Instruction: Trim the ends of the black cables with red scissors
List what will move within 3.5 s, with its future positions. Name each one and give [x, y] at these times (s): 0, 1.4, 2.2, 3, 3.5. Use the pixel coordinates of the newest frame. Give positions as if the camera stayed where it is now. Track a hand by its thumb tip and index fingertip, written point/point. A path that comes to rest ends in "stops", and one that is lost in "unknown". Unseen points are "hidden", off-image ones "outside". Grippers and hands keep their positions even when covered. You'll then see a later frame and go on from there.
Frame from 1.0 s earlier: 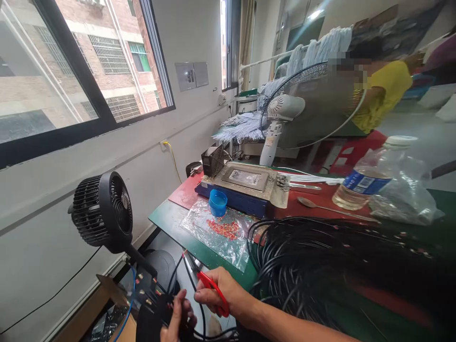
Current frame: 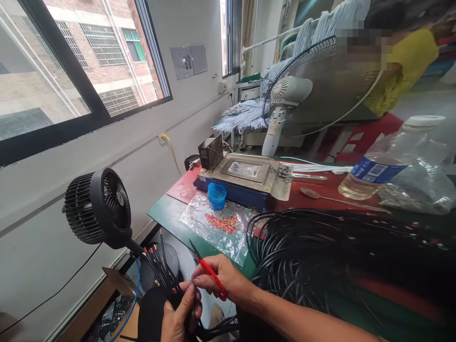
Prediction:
red scissors: [207, 269] [206, 293] [209, 270] stops
left hand: [193, 283]/[198, 292] [182, 285]/[181, 283] [197, 289]/[197, 285] [197, 286]/[202, 286] [195, 283]/[200, 283]
right hand: [196, 281]/[194, 285] [198, 302]/[218, 302] [198, 279]/[212, 294] [200, 275]/[213, 291] [198, 276]/[207, 291]

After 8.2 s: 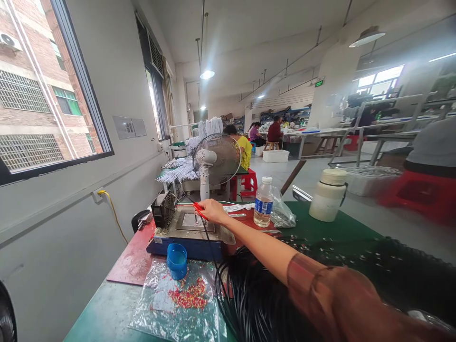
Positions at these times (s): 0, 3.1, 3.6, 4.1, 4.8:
red scissors: [198, 208] [239, 328] outside outside outside
right hand: [196, 210]/[199, 214] [238, 336]/[239, 333] outside outside outside

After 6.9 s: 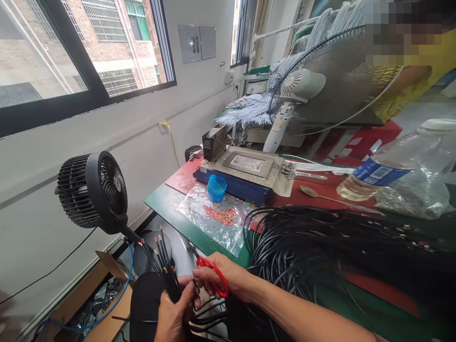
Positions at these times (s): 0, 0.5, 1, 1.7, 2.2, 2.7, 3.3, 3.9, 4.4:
left hand: [192, 279]/[196, 279] [192, 279]/[196, 283] [194, 281]/[198, 285] [192, 282]/[192, 281] [191, 282]/[191, 280] [195, 289]/[198, 285] [194, 288]/[196, 288] [193, 285]/[195, 281] [192, 281]/[194, 283]
right hand: [195, 271]/[202, 288] [196, 272]/[202, 291] [197, 273]/[207, 291] [196, 269]/[209, 289] [196, 269]/[205, 289] [198, 284]/[212, 289] [197, 276]/[210, 284] [197, 265]/[196, 275] [195, 273]/[197, 277]

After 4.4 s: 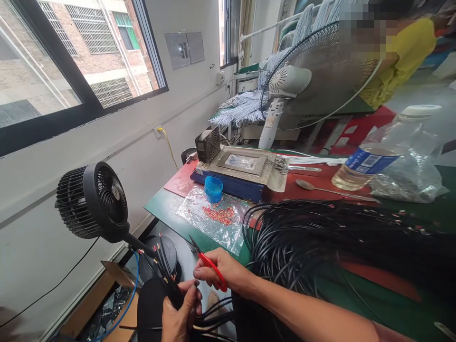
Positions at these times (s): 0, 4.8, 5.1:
red scissors: [208, 263] [246, 148] [250, 147]
right hand: [195, 276]/[198, 279] [244, 150]/[247, 153] [243, 147]/[250, 151]

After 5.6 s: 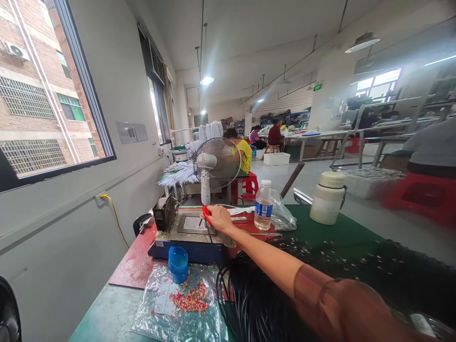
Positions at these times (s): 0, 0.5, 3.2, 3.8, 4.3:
red scissors: [207, 214] [207, 213] outside outside outside
right hand: [201, 214]/[207, 216] [201, 214]/[207, 216] outside outside outside

